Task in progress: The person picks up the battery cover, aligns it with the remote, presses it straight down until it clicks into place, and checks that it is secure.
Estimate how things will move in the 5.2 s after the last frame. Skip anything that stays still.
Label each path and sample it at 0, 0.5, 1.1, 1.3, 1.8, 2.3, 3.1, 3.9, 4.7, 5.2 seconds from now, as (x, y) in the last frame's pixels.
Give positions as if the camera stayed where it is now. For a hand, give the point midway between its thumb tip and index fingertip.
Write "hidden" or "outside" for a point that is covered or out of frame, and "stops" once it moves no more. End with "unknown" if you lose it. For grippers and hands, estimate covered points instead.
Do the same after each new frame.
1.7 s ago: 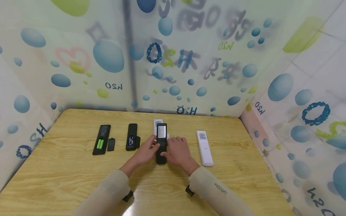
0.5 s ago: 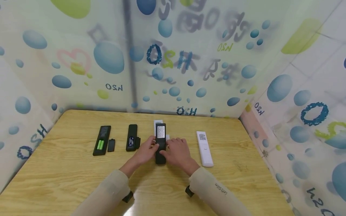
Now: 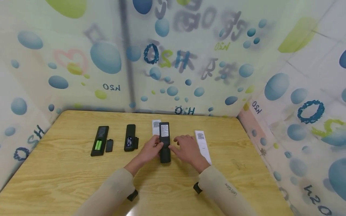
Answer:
black remote with white label: (165, 142) (179, 143) (188, 146) (189, 146) (188, 147) (187, 148) (184, 152) stops
left hand: (160, 141) (174, 141) (183, 144) (184, 144) (184, 145) (181, 147) (171, 142) (146, 135) (148, 132) (151, 132)
right hand: (169, 144) (185, 141) (195, 140) (196, 141) (196, 143) (195, 143) (187, 143) (170, 142) (166, 139) (166, 140)

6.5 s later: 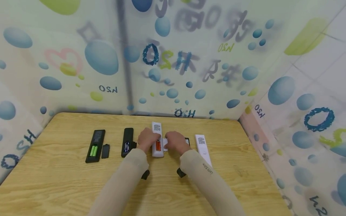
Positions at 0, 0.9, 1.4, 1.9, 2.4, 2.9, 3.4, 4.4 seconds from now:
white remote with orange batteries: (157, 139) (155, 135) (156, 138) (158, 146) stops
white battery cover: (165, 144) (166, 144) (169, 147) (173, 154) (172, 157) (168, 159) (160, 158) (159, 158)
left hand: (152, 136) (151, 128) (152, 131) (153, 137) stops
right hand: (163, 144) (162, 138) (166, 140) (169, 147) (168, 151) (163, 152) (156, 153) (154, 152)

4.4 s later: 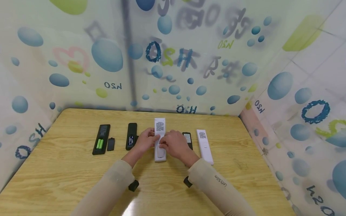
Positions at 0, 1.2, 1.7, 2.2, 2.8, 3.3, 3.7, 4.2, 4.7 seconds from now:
right hand: (156, 145) (157, 146) (157, 145) (162, 141) (161, 142) (161, 142) stops

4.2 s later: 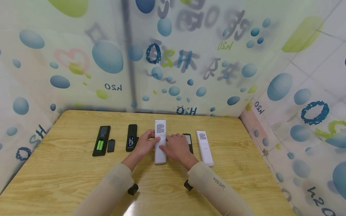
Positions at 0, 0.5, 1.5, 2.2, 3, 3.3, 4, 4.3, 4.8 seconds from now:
white remote with orange batteries: (161, 142) (159, 142) (160, 142) (165, 143) (173, 145) stops
left hand: (156, 134) (154, 134) (156, 135) (160, 135) (168, 137) (169, 140) (168, 140) (167, 140) (162, 136)
right hand: (161, 143) (159, 145) (160, 145) (167, 142) (180, 140) (181, 142) (181, 144) (180, 146) (176, 146)

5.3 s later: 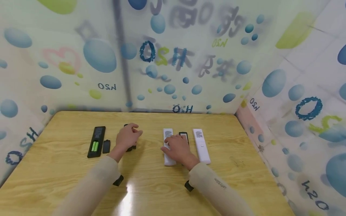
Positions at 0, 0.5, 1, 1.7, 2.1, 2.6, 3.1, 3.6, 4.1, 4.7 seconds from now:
small black battery cover: (134, 143) (134, 143) (134, 143) (133, 142) (135, 142) (136, 142) (137, 142) (139, 143) (139, 145) (143, 143)
left hand: (137, 129) (119, 129) (120, 131) (123, 132) (123, 133) (123, 132) (123, 132) (123, 132) (123, 130) (125, 125)
right hand: (160, 146) (147, 147) (136, 143) (132, 142) (130, 142) (133, 141) (133, 139) (135, 140) (134, 140) (138, 138)

